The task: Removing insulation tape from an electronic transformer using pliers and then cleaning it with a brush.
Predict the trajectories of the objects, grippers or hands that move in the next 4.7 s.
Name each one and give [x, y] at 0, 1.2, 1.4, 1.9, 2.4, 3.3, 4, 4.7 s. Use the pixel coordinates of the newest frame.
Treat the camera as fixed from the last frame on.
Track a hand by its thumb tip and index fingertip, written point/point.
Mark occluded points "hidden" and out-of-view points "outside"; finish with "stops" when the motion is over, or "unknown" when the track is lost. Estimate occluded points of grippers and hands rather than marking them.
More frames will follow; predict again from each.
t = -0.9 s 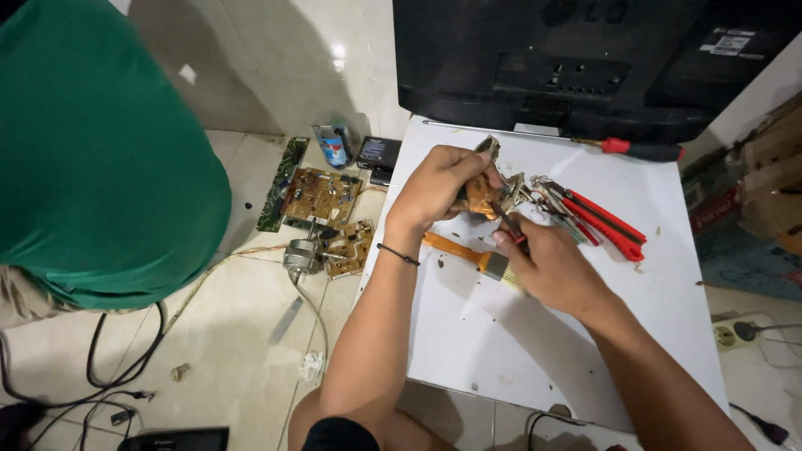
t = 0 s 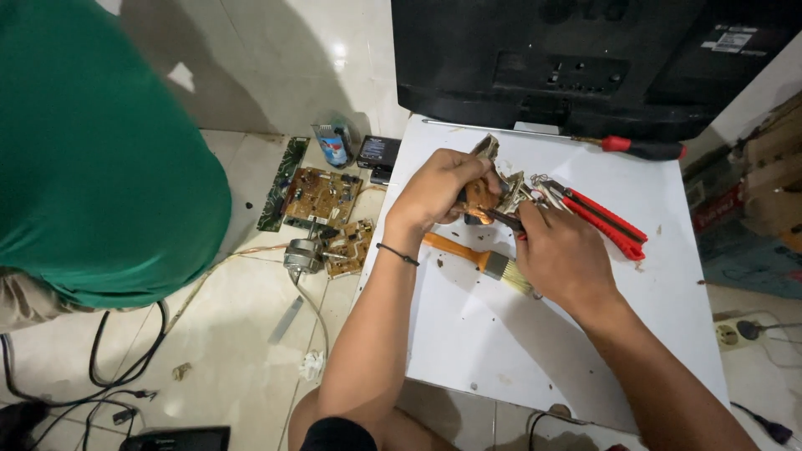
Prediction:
small transformer with orange tape: [481, 193] [488, 200] [487, 200] [483, 200] [483, 194] [492, 199] [505, 194] [495, 194]
red and black handled pliers: [514, 224] [521, 225] [519, 227] [516, 224] [513, 226] [530, 239] [538, 218] [555, 209]
left hand: [486, 161]/[493, 190] [496, 168]/[501, 192] [496, 166]/[498, 192] [491, 164]/[494, 193] [487, 157]/[498, 182] [501, 161]/[510, 191] [508, 151]/[515, 179] [504, 152]/[514, 180]
right hand: [529, 233]/[528, 215] [518, 232]/[522, 212] [519, 238]/[520, 215] [528, 232]/[522, 210] [512, 236]/[514, 219] [512, 260]/[509, 273] [518, 225]/[509, 226] [531, 213]/[526, 223]

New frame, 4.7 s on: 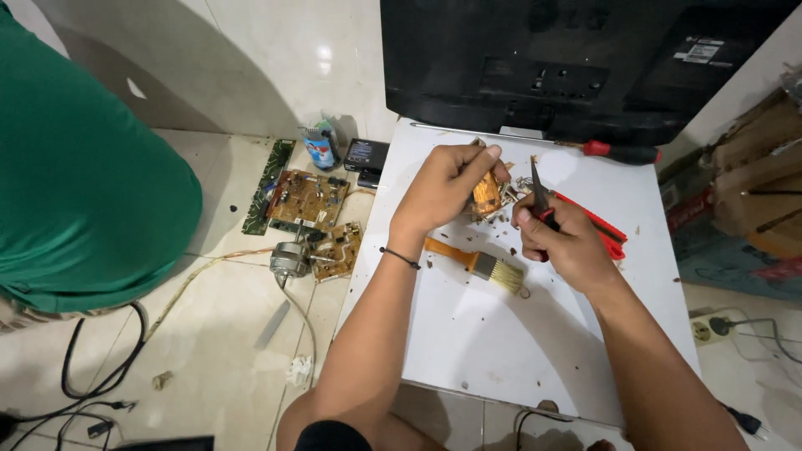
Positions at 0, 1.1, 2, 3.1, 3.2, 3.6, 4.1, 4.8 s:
small transformer with orange tape: [486, 192] [491, 212] [487, 209] [496, 225] [496, 223] [495, 210] [489, 179] [487, 187]
red and black handled pliers: [543, 207] [573, 201] [558, 205] [552, 213] [545, 211] [556, 212] [555, 200] [524, 198]
left hand: [495, 151]/[504, 178] [506, 186]/[507, 191] [501, 188]/[500, 192] [516, 221]/[511, 206] [515, 226]/[514, 207] [507, 186]/[505, 189] [480, 138]/[493, 149] [479, 134]/[499, 160]
right hand: [520, 211]/[515, 221] [525, 205]/[532, 189] [527, 211]/[534, 201] [521, 208]/[538, 201] [526, 211]/[538, 201] [533, 215]/[543, 203] [532, 214]/[543, 188] [531, 205]/[522, 182]

